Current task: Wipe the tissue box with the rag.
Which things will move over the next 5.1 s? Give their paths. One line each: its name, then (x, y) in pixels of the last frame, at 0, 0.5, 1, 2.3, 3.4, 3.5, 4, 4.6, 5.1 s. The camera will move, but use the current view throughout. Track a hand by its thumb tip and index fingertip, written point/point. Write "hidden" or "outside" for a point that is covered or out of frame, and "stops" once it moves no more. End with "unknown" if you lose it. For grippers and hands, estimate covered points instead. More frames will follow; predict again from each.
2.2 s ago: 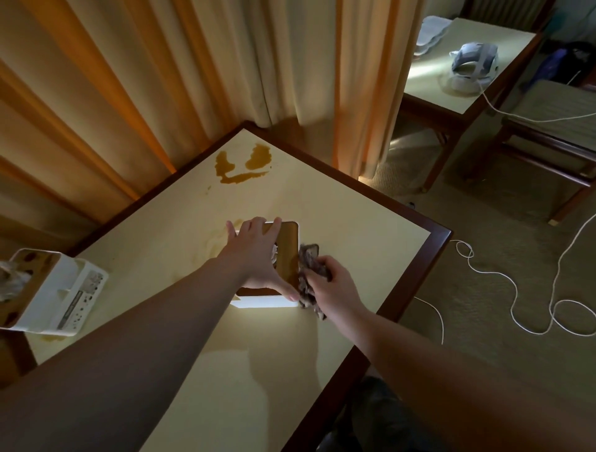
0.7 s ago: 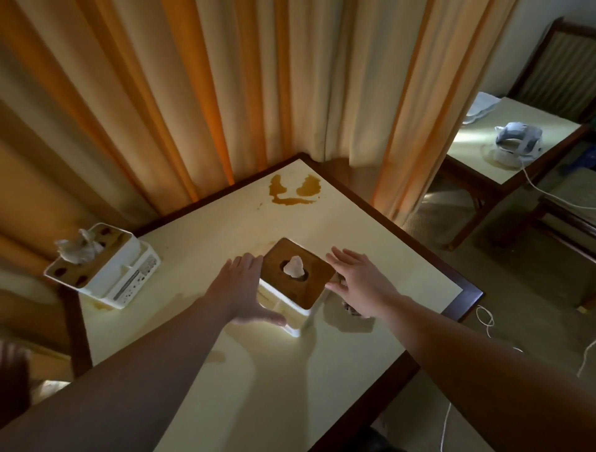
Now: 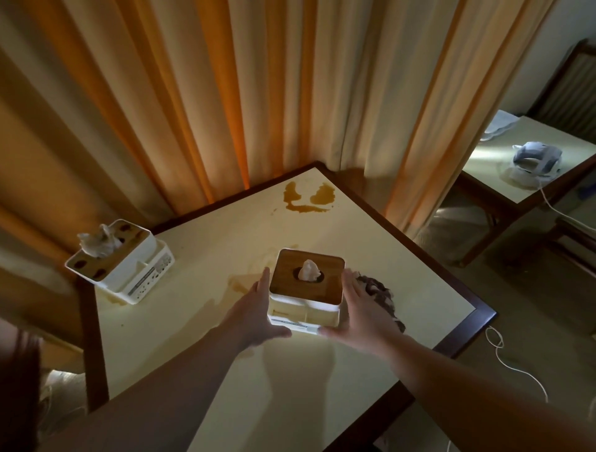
white tissue box with wooden lid: (306, 290) (317, 272) (339, 242) (350, 227) (348, 229) (348, 229) (348, 230) (348, 226) (353, 224)
brown checkered rag: (380, 298) (380, 298) (380, 298) (380, 298) (392, 277) (392, 277) (401, 272) (466, 155) (461, 162)
white tissue sticking out of the box: (309, 271) (320, 245) (341, 211) hidden hidden hidden hidden hidden hidden
left hand: (294, 334)/(269, 266) (300, 299)/(278, 248) (323, 240)/(304, 212) (333, 217)/(328, 200) (335, 229)/(323, 207) (335, 229)/(323, 207) (338, 239)/(325, 209) (344, 241)/(348, 201) (351, 240)/(365, 191)
right hand: (317, 332)/(345, 265) (330, 303)/(348, 245) (353, 241)/(369, 214) (376, 234)/(383, 221) (361, 323)/(354, 297) (360, 319)/(355, 297) (363, 318)/(358, 292) (371, 225)/(380, 206) (375, 214)/(377, 211)

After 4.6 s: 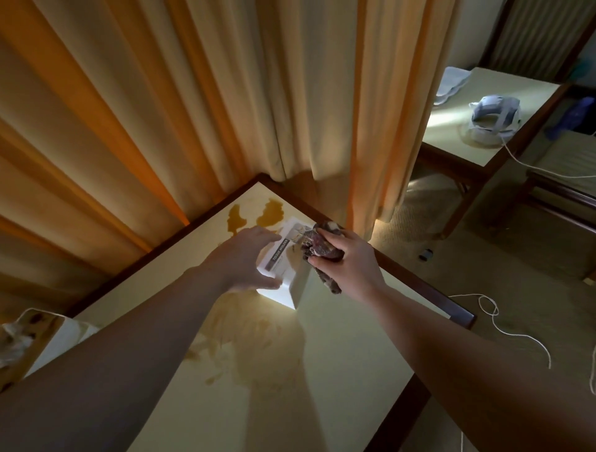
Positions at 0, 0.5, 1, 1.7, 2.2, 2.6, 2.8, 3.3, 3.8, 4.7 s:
white tissue box with wooden lid: (285, 264) (292, 258) stops
brown checkered rag: (322, 251) (319, 249) (319, 237) (320, 246) (313, 280) (319, 249) (319, 251) (319, 254) (313, 265) (314, 257)
left hand: (282, 285)/(282, 232) (290, 282)/(302, 212) stops
right hand: (310, 258)/(319, 231) (313, 242)/(319, 233) (316, 225)/(316, 221) (319, 237)/(314, 235) (315, 273)/(311, 270) (322, 241)/(314, 242) (320, 242)/(313, 242) (321, 245)/(317, 246) (314, 258)/(316, 247) (315, 248)/(316, 240)

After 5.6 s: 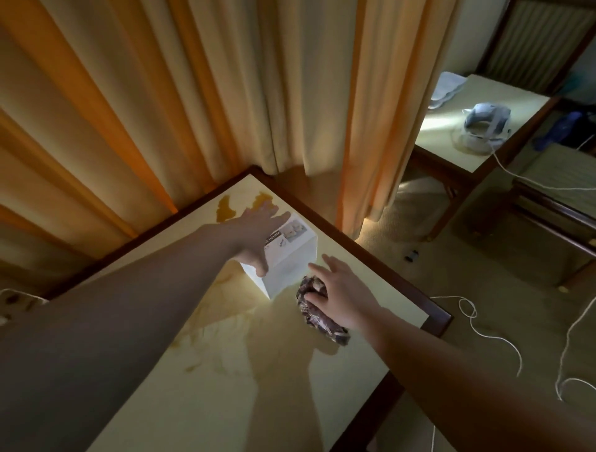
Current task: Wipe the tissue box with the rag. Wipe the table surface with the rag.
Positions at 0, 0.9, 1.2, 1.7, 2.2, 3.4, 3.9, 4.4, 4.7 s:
white tissue box with wooden lid: (282, 252) (273, 255) (224, 240) (150, 254) (154, 255) stops
brown checkered rag: (319, 310) (320, 319) (320, 319) (320, 319) (320, 319) (304, 299) (191, 298) (202, 354) (192, 313)
white tissue sticking out of the box: hidden hidden (212, 213) (132, 229) (141, 238) stops
left hand: (264, 279)/(288, 209) (261, 262)/(239, 249) (217, 263)/(169, 237) (146, 292)/(128, 265) (163, 305)/(135, 276) (185, 412)/(138, 372) (177, 411)/(130, 368) (178, 427)/(127, 371) (172, 432)/(130, 371)
right hand: (304, 290)/(310, 259) (277, 240)/(290, 208) (238, 245)/(242, 210) (176, 263)/(177, 240) (198, 288)/(190, 253) (305, 311)/(304, 280) (191, 310)/(193, 287) (220, 367)/(212, 356) (197, 324)/(194, 307)

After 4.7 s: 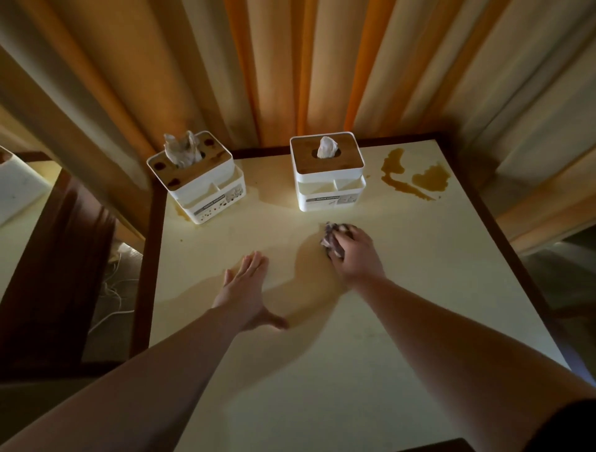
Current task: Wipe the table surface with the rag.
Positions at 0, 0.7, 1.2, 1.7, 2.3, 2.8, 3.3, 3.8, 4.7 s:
brown checkered rag: (335, 240) (376, 277) (376, 322) (311, 241) (305, 229) (383, 260) (456, 213) (408, 200) (430, 204)
left hand: (293, 329)/(264, 255) (292, 345)/(264, 255) (293, 345)/(266, 256) (295, 342)/(264, 255) (293, 338)/(260, 253) (337, 295)/(301, 245) (391, 237)/(373, 212) stops
right hand: (332, 252)/(333, 236) (376, 295)/(375, 281) (382, 344)/(378, 327) (310, 254)/(309, 252) (307, 243)/(303, 239) (392, 283)/(385, 272) (453, 220)/(455, 207) (406, 217)/(401, 210) (434, 217)/(427, 207)

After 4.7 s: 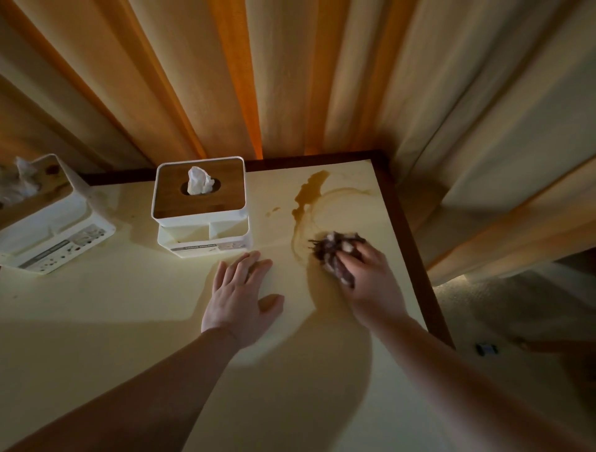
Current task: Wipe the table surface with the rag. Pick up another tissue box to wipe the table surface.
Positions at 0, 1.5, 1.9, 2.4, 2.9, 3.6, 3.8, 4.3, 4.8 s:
brown checkered rag: (338, 254) (303, 178) (303, 251) (314, 198) (292, 258) (338, 240) (319, 278) (318, 327) (318, 327)
left hand: (281, 296)/(268, 261) (279, 296)/(266, 262) (280, 297)/(268, 262) (280, 299)/(268, 263) (277, 301)/(259, 268) (276, 298)/(260, 268) (264, 300)/(256, 268) (197, 281)/(175, 274) (198, 243)/(160, 184)
right hand: (344, 270)/(340, 254) (294, 181)/(293, 183) (313, 273)/(306, 259) (312, 209)/(308, 196) (297, 288)/(286, 280) (332, 266)/(327, 249) (310, 307)/(300, 290) (244, 288)/(273, 256) (220, 246)/(238, 205)

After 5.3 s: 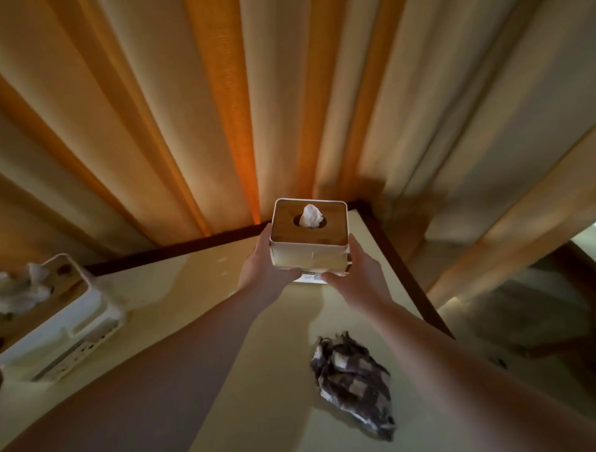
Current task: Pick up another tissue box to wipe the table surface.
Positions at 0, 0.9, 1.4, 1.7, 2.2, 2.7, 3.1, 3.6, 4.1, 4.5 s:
white tissue box with wooden lid: (310, 239) (348, 235) stops
brown checkered rag: (353, 383) (353, 383) (353, 383) (353, 383) (353, 383) (353, 383) (353, 383) (353, 383) (286, 383) (231, 438)
white tissue sticking out of the box: (311, 216) (354, 210) (355, 210) (353, 208) stops
left hand: (304, 268)/(277, 220) (355, 208)/(353, 203) (347, 203)/(350, 198) (345, 200)/(341, 200) (344, 200)/(339, 202) (340, 199)/(330, 196) (327, 205)/(330, 198) (300, 307)/(298, 290) outside/(208, 425) outside
right hand: (322, 273)/(334, 241) (355, 212)/(357, 210) (365, 204)/(366, 203) (371, 208)/(368, 209) (363, 204)/(364, 207) (375, 199)/(373, 200) (388, 208)/(381, 207) (341, 327)/(344, 312) (273, 440)/(273, 388) outside

